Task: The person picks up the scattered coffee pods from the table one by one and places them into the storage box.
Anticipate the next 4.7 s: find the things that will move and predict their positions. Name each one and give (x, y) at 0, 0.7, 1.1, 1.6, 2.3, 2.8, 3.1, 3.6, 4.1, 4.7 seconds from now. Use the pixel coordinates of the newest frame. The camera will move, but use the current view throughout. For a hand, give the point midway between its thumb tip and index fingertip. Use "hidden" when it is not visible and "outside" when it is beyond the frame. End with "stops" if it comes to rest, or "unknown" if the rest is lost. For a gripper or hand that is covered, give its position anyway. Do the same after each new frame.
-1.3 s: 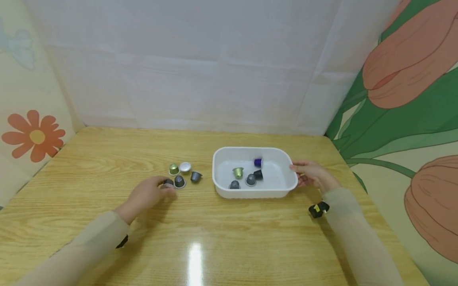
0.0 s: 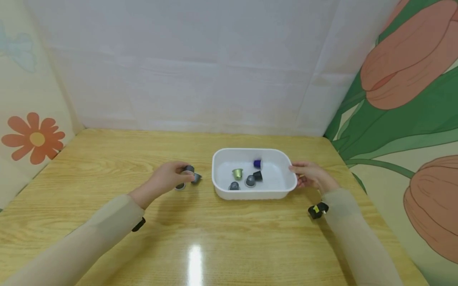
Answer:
dark gray coffee pod: (189, 170) (202, 163) (208, 162) (216, 162) (226, 162) (234, 167) (241, 170) (252, 173) (257, 174) (266, 177)
left hand: (186, 171) (199, 164) (205, 165) (212, 163) (222, 164) (231, 171) (237, 174) (247, 177) (254, 180) (262, 182)

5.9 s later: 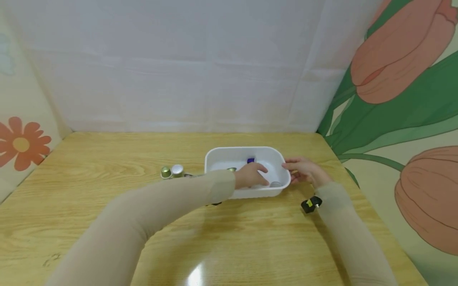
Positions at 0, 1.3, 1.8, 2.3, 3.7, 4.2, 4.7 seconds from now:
left hand: (261, 178) (216, 163) (202, 166) (185, 168) (165, 177) (165, 180) (166, 183)

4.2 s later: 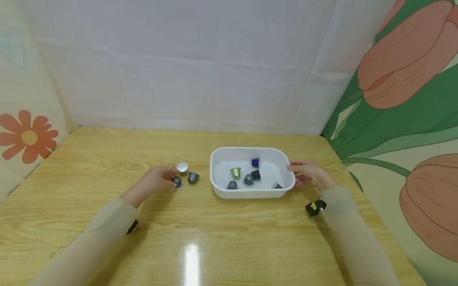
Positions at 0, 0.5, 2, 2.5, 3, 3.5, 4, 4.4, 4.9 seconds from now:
dark gray coffee pod: (177, 182) (176, 182) (194, 175) (203, 170) (212, 166) (221, 165) (227, 166) (232, 166) (239, 167)
left hand: (170, 178) (172, 181) (188, 172) (196, 168) (204, 163) (212, 161) (219, 164) (223, 164) (230, 165)

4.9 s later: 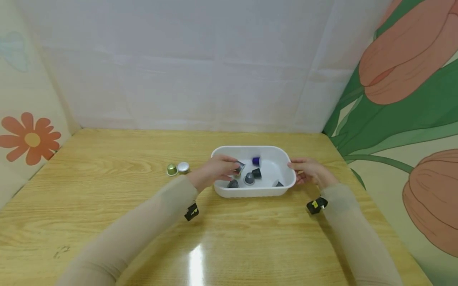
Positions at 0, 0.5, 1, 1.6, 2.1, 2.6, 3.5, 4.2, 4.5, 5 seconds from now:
dark gray coffee pod: (239, 166) (247, 168) (252, 175) (257, 171) (264, 170) (269, 167) (273, 168) (277, 174) stops
left hand: (231, 164) (240, 166) (246, 172) (250, 169) (256, 168) (262, 167) (263, 163) (253, 159) (246, 159) (235, 156)

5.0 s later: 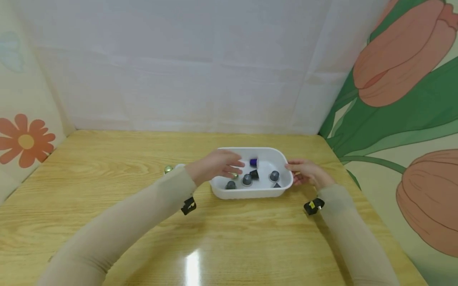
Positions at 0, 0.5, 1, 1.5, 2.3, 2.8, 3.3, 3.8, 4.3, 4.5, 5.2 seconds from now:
dark gray coffee pod: hidden hidden (191, 179) (191, 179) (191, 179) (191, 179) (192, 176) (191, 178) (189, 172) (190, 167) (202, 159)
left hand: (233, 157) (225, 156) (216, 155) (200, 154) (189, 156) (190, 161) (190, 175) (185, 179) (183, 174) (184, 169) (196, 162)

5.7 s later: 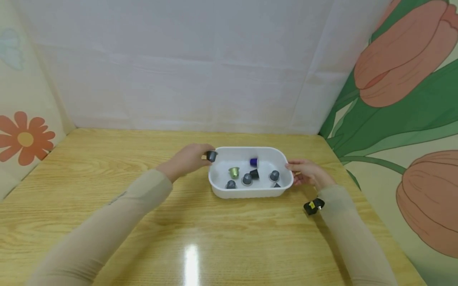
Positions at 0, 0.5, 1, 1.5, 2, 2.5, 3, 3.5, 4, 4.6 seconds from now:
dark gray coffee pod: (211, 156) (219, 156) (224, 156) (228, 158) (226, 163) stops
left hand: (205, 159) (213, 158) (217, 158) (221, 160) (221, 158) (208, 157) (192, 161) (181, 166) (177, 167) (177, 168)

